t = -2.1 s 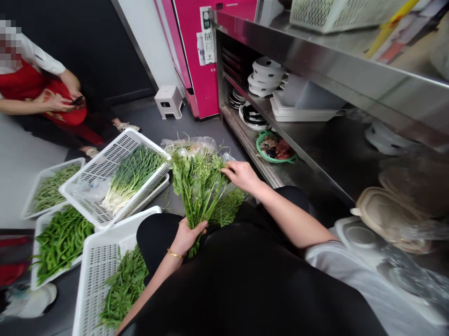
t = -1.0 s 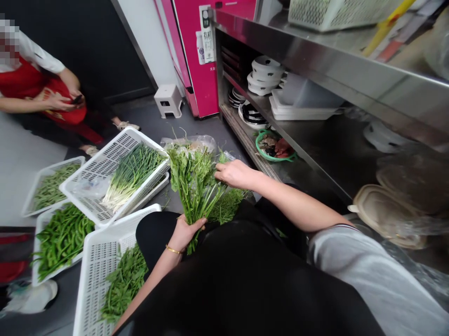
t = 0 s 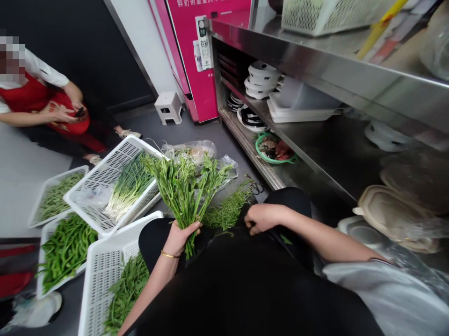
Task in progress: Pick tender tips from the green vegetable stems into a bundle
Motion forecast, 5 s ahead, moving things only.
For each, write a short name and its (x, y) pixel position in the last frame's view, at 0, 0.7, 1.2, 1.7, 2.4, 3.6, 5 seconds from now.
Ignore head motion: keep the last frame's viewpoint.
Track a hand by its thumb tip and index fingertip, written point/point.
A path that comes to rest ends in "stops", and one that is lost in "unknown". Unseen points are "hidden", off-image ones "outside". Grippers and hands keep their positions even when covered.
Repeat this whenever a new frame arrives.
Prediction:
bunch of leafy green vegetable stems: (186, 193) (187, 196) (191, 196) (194, 200) (190, 198) (187, 195) (193, 199)
left hand: (200, 223)/(198, 220) (198, 226)/(195, 229) (201, 229)/(196, 233) (200, 234)/(196, 239) (197, 225)/(201, 224) (200, 224)/(199, 223) (202, 230)/(202, 222)
right hand: (246, 224)/(247, 223) (241, 175)/(241, 176) (249, 171)/(249, 175) (244, 146)/(242, 153) (233, 176)/(226, 172) (249, 211)/(246, 210) (239, 164)/(234, 161)

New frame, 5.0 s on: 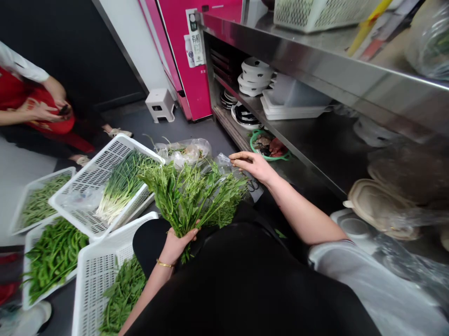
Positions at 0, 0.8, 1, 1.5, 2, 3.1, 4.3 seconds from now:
left hand: (198, 230)/(198, 222) (198, 233)/(199, 227) (191, 236)/(192, 230) (188, 238)/(191, 233) (191, 229)/(192, 222) (195, 221)/(201, 220) (205, 229)/(202, 220)
right hand: (233, 163)/(229, 160) (215, 163)/(220, 170) (238, 149)/(242, 152) (209, 176)/(207, 175) (236, 179)/(244, 185) (193, 206)/(204, 206) (194, 229)/(202, 231)

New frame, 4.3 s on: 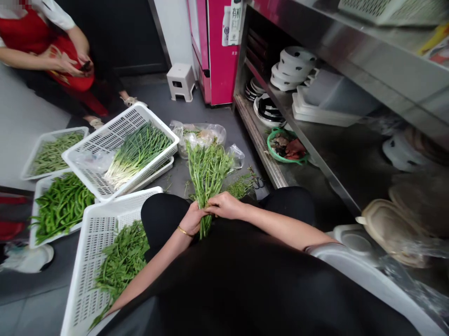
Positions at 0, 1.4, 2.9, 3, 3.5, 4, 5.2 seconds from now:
bunch of leafy green vegetable stems: (206, 181) (194, 177) (198, 177) (201, 176) (203, 177) (199, 177) (195, 186)
left hand: (215, 212)/(213, 203) (204, 199)/(204, 192) (210, 204)/(208, 185) (212, 205)/(210, 186) (215, 205)/(212, 196) (207, 208)/(207, 195) (192, 221)/(199, 207)
right hand: (205, 209)/(212, 213) (246, 194)/(249, 196) (234, 182)/(230, 182) (225, 170)/(217, 165) (224, 180)/(223, 180) (245, 152)/(243, 152) (228, 179)/(227, 164)

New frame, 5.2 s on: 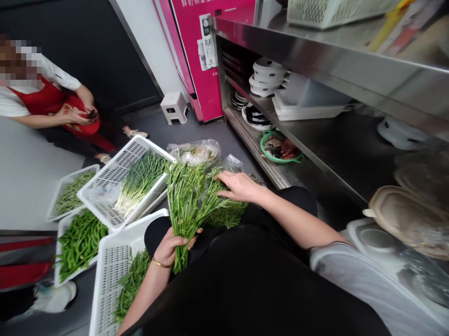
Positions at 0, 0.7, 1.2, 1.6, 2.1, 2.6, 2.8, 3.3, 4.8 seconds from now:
bunch of leafy green vegetable stems: (188, 205) (190, 207) (192, 211) (189, 221) (180, 205) (196, 201) (195, 200) (192, 198) (198, 201)
left hand: (188, 241)/(194, 226) (189, 245)/(197, 231) (179, 256)/(188, 241) (165, 264)/(175, 255) (185, 235)/(188, 225) (206, 232)/(207, 223) (205, 229)/(204, 224) (202, 228)/(202, 213) (206, 229)/(205, 215)
right hand: (217, 195)/(215, 180) (222, 200)/(218, 196) (258, 164)/(250, 160) (244, 202)/(251, 201) (256, 207)/(257, 206) (205, 197)/(207, 199) (208, 201)/(208, 200) (304, 150)/(301, 153) (244, 186)/(241, 183)

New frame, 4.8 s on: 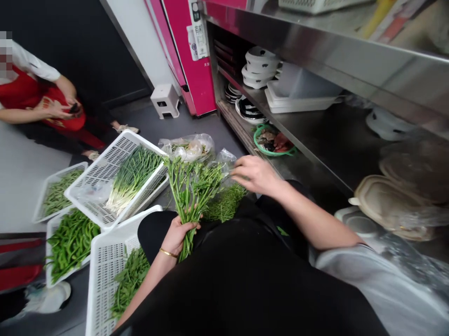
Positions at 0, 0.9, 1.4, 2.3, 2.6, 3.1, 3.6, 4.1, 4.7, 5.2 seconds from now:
bunch of leafy green vegetable stems: (191, 196) (187, 196) (176, 198) (181, 193) (183, 195) (190, 199) (197, 202) (195, 199) (196, 197) (193, 199)
left hand: (198, 224)/(199, 209) (198, 226)/(200, 209) (183, 229)/(186, 215) (185, 227)/(186, 229) (192, 230)/(195, 222) (199, 227)/(202, 217) (198, 229)/(203, 221) (198, 225)/(199, 224) (199, 223)/(197, 222) (199, 225)/(197, 226)
right hand: (236, 180)/(233, 177) (200, 185)/(201, 188) unknown

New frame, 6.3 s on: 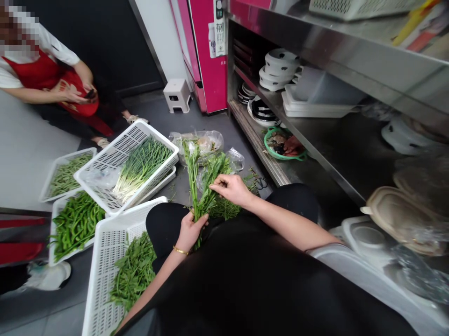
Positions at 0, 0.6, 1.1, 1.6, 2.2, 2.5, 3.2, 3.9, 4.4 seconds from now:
bunch of leafy green vegetable stems: (202, 189) (201, 187) (205, 187) (207, 188) (199, 169) (209, 169) (192, 170) (195, 174) (199, 178)
left hand: (209, 215)/(205, 216) (206, 214)/(203, 213) (209, 214)/(205, 214) (210, 214)/(207, 215) (209, 195)/(206, 186) (217, 204)/(210, 186) (212, 206)/(212, 200) (211, 206)/(212, 198) (213, 208)/(214, 204)
right hand: (211, 187)/(216, 190) (245, 197)/(247, 199) (225, 189)/(222, 180) (232, 173)/(233, 174) (207, 188)/(207, 176) (204, 179)/(201, 176) (209, 171)/(214, 168) (215, 172)/(218, 174) (224, 181)/(223, 179)

